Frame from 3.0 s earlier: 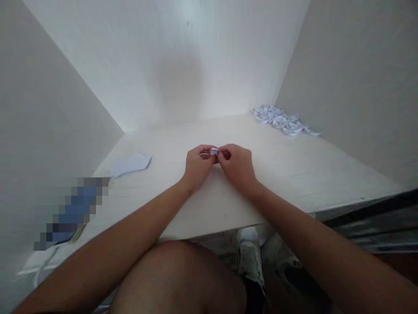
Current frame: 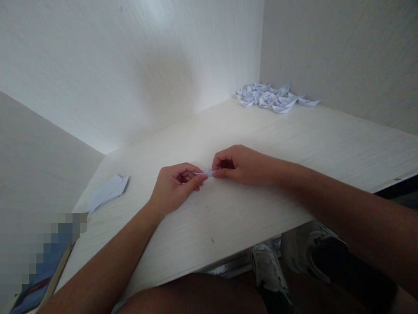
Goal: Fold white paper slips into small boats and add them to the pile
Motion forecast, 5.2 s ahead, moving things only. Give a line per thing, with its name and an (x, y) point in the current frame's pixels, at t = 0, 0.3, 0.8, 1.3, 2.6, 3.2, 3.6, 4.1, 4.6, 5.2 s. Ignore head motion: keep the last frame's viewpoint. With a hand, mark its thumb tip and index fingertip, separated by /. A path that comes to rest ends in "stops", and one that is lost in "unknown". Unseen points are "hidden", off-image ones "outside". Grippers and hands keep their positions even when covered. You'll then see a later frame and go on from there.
folded white paper boat: (208, 173) (209, 176) (208, 180) (204, 172) (202, 168) (201, 171) (201, 172) (201, 174) (197, 175) (220, 189)
left hand: (208, 176)/(203, 176) (207, 180)/(205, 179) (204, 183)/(208, 187) (202, 175)/(200, 175) (203, 172)/(205, 173) (203, 171)/(194, 167) (204, 176)/(202, 168) (200, 181)/(199, 178) (195, 181)/(197, 180) (216, 191)/(226, 182)
right hand: (216, 173)/(215, 177) (217, 175)/(216, 178) (221, 175)/(217, 182) (215, 172)/(216, 176) (209, 170)/(207, 173) (207, 172)/(210, 173) (210, 171)/(211, 170) (210, 174)/(212, 178) (210, 180)/(201, 180) (238, 186)/(222, 193)

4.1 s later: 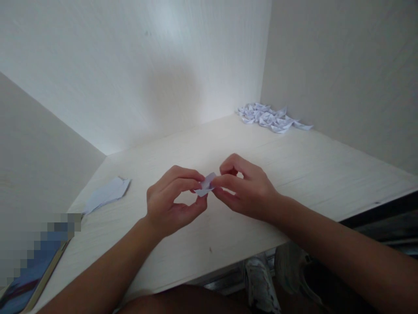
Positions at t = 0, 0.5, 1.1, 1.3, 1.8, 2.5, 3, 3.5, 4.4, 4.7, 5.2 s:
folded white paper boat: (206, 184) (204, 186) (223, 199) (256, 191) (309, 132) (304, 129) (304, 129) (303, 129) (298, 127) (295, 126) (293, 129)
left hand: (204, 190)/(205, 188) (200, 190)/(205, 190) (218, 201)/(229, 194) (248, 190)/(263, 182) (311, 143)/(310, 132) (293, 135)/(298, 124) (200, 180)/(202, 180) (205, 171)/(207, 171) stops
right hand: (214, 184)/(215, 188) (214, 190)/(206, 190) (238, 198)/(224, 203) (263, 190)/(253, 190) (390, 301)/(375, 304) (353, 283)/(340, 287) (338, 286)/(346, 300) (309, 134)/(305, 128) (302, 132)/(300, 129) (300, 130)/(296, 126) (289, 134)/(295, 128)

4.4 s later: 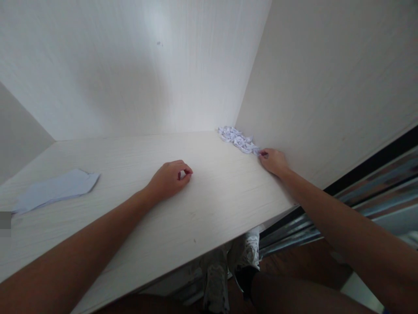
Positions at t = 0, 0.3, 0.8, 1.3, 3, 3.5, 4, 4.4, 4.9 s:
white paper slip: (56, 188) (56, 188) (56, 188) (56, 188) (56, 188) (56, 188) (66, 154) (190, 158) (193, 171)
right hand: (260, 155)/(259, 153) (259, 154)/(257, 151) (253, 155)/(256, 152) (263, 152)/(260, 154) (127, 174)/(119, 158) (83, 184)/(58, 167) (88, 146)/(91, 148) (201, 154)/(202, 156) (204, 171)/(208, 168)

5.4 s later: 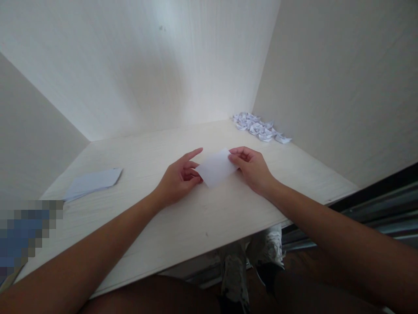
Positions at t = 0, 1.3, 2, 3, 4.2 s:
white paper slip: (216, 167) (212, 165) (215, 172) (216, 174) (215, 176)
left hand: (203, 180)/(203, 151) (212, 175)/(212, 177) (209, 170)/(205, 161) (211, 172)/(205, 164) (209, 170)/(206, 165)
right hand: (227, 157)/(229, 154) (223, 169)/(227, 166) (221, 167)/(224, 172) (223, 170)/(223, 164) (223, 171)/(224, 167)

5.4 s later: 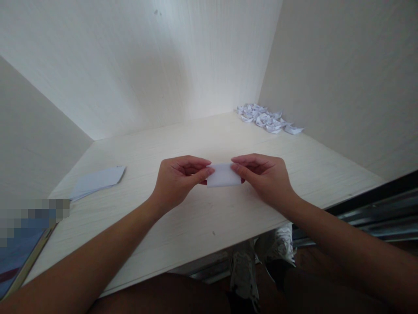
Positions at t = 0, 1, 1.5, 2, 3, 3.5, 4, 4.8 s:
white paper slip: (223, 174) (222, 176) (223, 176) (225, 184) (232, 185) (231, 191) (232, 196) (230, 196)
left hand: (216, 169)/(211, 164) (216, 170)/(211, 166) (216, 170)/(212, 168) (219, 177)/(216, 173) (222, 177)/(216, 168) (223, 181)/(218, 171) (224, 183)/(220, 173) (226, 181)/(219, 168)
right hand: (230, 166)/(230, 162) (228, 169)/(228, 161) (229, 169)/(228, 165) (222, 179)/(222, 183) (225, 176)/(233, 186) (226, 176)/(229, 184) (222, 183)/(227, 191) (221, 181)/(225, 189)

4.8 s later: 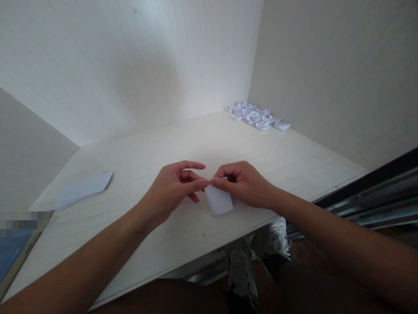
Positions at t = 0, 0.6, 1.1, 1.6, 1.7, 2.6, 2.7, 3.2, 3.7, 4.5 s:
white paper slip: (219, 195) (219, 195) (219, 195) (219, 198) (221, 203) (221, 202) (221, 201) (229, 182) (216, 201) (212, 212)
left hand: (214, 181)/(208, 168) (213, 181)/(206, 169) (214, 181)/(208, 171) (213, 185)/(208, 172) (215, 190)/(209, 174) (216, 197)/(211, 182) (216, 198)/(211, 182) (212, 208)/(211, 190) (217, 183)/(210, 191) (219, 190)/(206, 197)
right hand: (210, 181)/(215, 189) (212, 180)/(217, 189) (211, 179)/(216, 188) (210, 180)/(216, 188) (208, 183)/(212, 189) (211, 180)/(218, 187) (212, 179)/(219, 185) (222, 163)/(229, 168) (207, 179)/(218, 185) (207, 186)/(220, 197)

